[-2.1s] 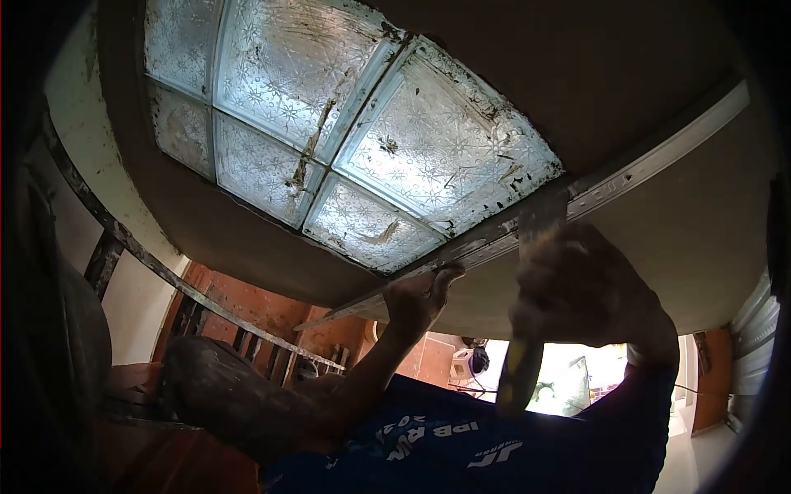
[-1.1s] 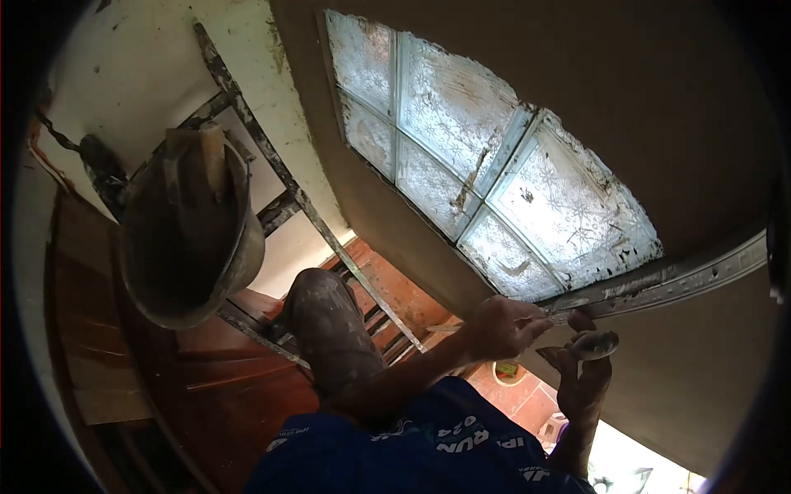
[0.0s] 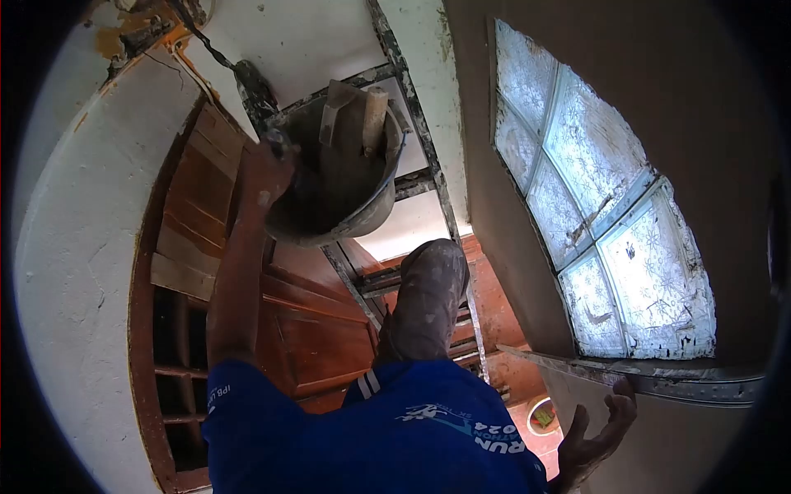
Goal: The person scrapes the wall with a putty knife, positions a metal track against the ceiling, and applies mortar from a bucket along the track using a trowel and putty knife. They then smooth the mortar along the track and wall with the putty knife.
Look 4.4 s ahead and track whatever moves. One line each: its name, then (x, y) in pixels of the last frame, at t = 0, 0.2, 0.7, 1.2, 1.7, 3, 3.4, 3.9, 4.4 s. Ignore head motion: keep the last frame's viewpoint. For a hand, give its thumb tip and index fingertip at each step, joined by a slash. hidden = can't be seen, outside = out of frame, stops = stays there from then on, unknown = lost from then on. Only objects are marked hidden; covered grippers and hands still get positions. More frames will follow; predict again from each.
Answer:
putty knife: (282, 151) (307, 175) (312, 177) (290, 160) (322, 227) (546, 366) (556, 373) (522, 371) (571, 352)
long metal track: (624, 377) (624, 378) (622, 377) (623, 378) (649, 385) (631, 378) (632, 381) (631, 383) (636, 395)
left hand: (300, 148)/(284, 140) (310, 174)/(306, 159) (312, 189)/(317, 175) (271, 151)/(294, 138) (283, 217)/(287, 196) (524, 389)/(539, 359) (528, 400)/(550, 370) (516, 383)/(529, 365) (578, 375)/(579, 353)
right hand: (587, 408)/(618, 393) (590, 408)/(617, 393) (589, 400)/(617, 393) (597, 405)/(625, 390) (594, 403)/(639, 384) (607, 383)/(639, 379) (607, 384)/(635, 380) (613, 380)/(633, 381) (613, 381)/(632, 380)

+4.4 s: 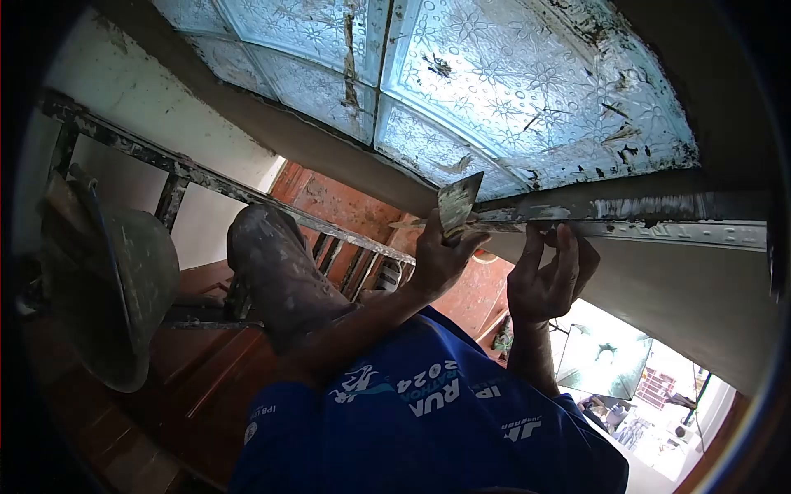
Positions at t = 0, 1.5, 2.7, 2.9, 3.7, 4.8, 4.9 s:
putty knife: (455, 217) (462, 245) (450, 218) (453, 219) (57, 349) (66, 332) (86, 339)
long metal track: (575, 222) (568, 223) (571, 186) (567, 187) (515, 211) (510, 213) (510, 214)
left hand: (483, 235)/(466, 211) (450, 274)/(451, 243) (473, 227)/(469, 199) (472, 226)/(468, 210) (51, 329)/(52, 335) (67, 325)/(65, 323) (95, 321)/(93, 316)
right hand: (535, 228)/(564, 224) (504, 231)/(511, 230) (508, 232)/(515, 230) (508, 231)/(515, 230) (511, 223)/(516, 215) stops

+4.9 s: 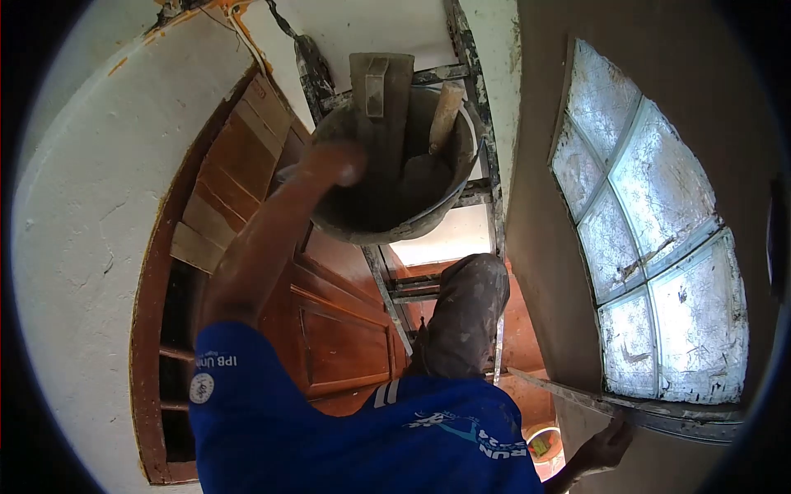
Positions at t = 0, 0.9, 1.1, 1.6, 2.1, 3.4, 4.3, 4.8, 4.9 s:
putty knife: (324, 163) (352, 189) (348, 171) (307, 145) (308, 146) (409, 202) (597, 404) (587, 401) (591, 400)
long metal track: (624, 412) (625, 413) (624, 412) (624, 410) (628, 415) (642, 421) (642, 427) stops
left hand: (350, 171)/(348, 165) (347, 190)/(350, 183) (334, 166)/(338, 159) (314, 143)/(314, 135) (324, 133)/(322, 127) (434, 209)/(437, 206) (581, 423)/(592, 404) (585, 407)/(589, 402) (584, 409)/(591, 399)

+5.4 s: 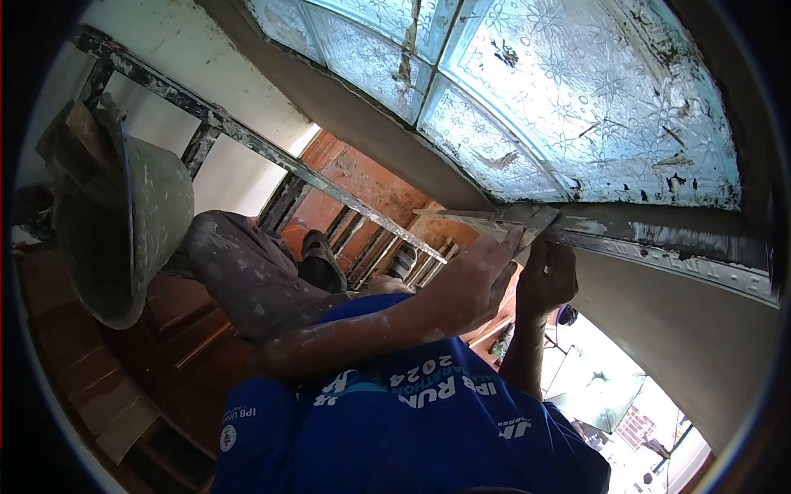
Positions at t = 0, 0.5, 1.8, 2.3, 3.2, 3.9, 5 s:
putty knife: (523, 243) (479, 236) (479, 237) (489, 236) (87, 249) (110, 235) (500, 227)
long metal track: (581, 233) (580, 234) (577, 234) (582, 234) (535, 221) (547, 223) (586, 237)
left hand: (509, 271)/(515, 233) (474, 252)/(476, 230) (473, 257)/(480, 228) (479, 258)/(484, 230) (89, 264)/(92, 259) (133, 238)/(132, 229) (490, 270)/(493, 230)

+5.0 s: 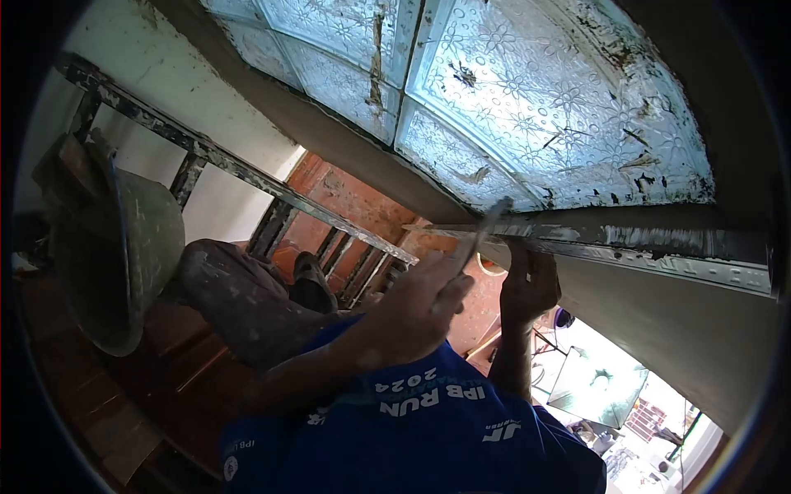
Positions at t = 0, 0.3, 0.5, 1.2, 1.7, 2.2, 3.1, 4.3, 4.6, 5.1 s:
putty knife: (476, 241) (521, 243) (521, 246) (518, 266) (527, 250) (497, 250) (469, 245) (465, 243) (466, 245) (515, 247)
left hand: (467, 283)/(471, 244) (510, 295)/(510, 244) (509, 304)/(507, 254) (489, 321)/(497, 273) (517, 299)/(514, 248) (493, 283)/(487, 245) (462, 267)/(465, 238) (453, 270)/(454, 243) (457, 266)/(459, 237) (504, 289)/(509, 245)

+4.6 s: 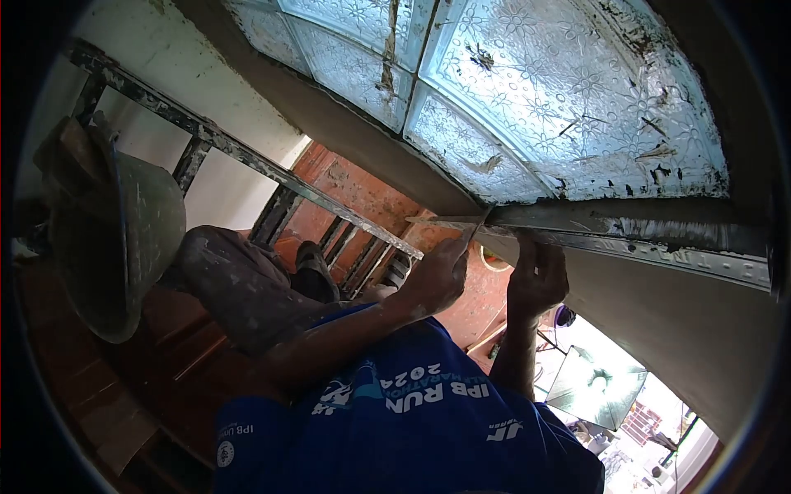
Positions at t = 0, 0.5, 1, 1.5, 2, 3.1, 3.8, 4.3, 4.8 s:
putty knife: (473, 236) (526, 238) (633, 283) (646, 277) (678, 277) (676, 269) (479, 263) (463, 249) (434, 253)
long metal track: (569, 235) (581, 238) (576, 234) (576, 229) (587, 222) (584, 230) (581, 235) (586, 240) (572, 236)
left hand: (464, 257)/(467, 228) (514, 281)/(519, 236) (580, 358)/(619, 268) (600, 353)/(636, 264) (656, 348)/(662, 257) (646, 375)/(654, 276) (466, 290)/(477, 249) (458, 277)/(458, 229) (455, 233)/(456, 237)
right hand: (526, 236)/(530, 235) (529, 240)/(534, 240) (531, 239)/(536, 243) (510, 265)/(525, 247) (517, 266)/(528, 244) (524, 241)/(532, 243) stops

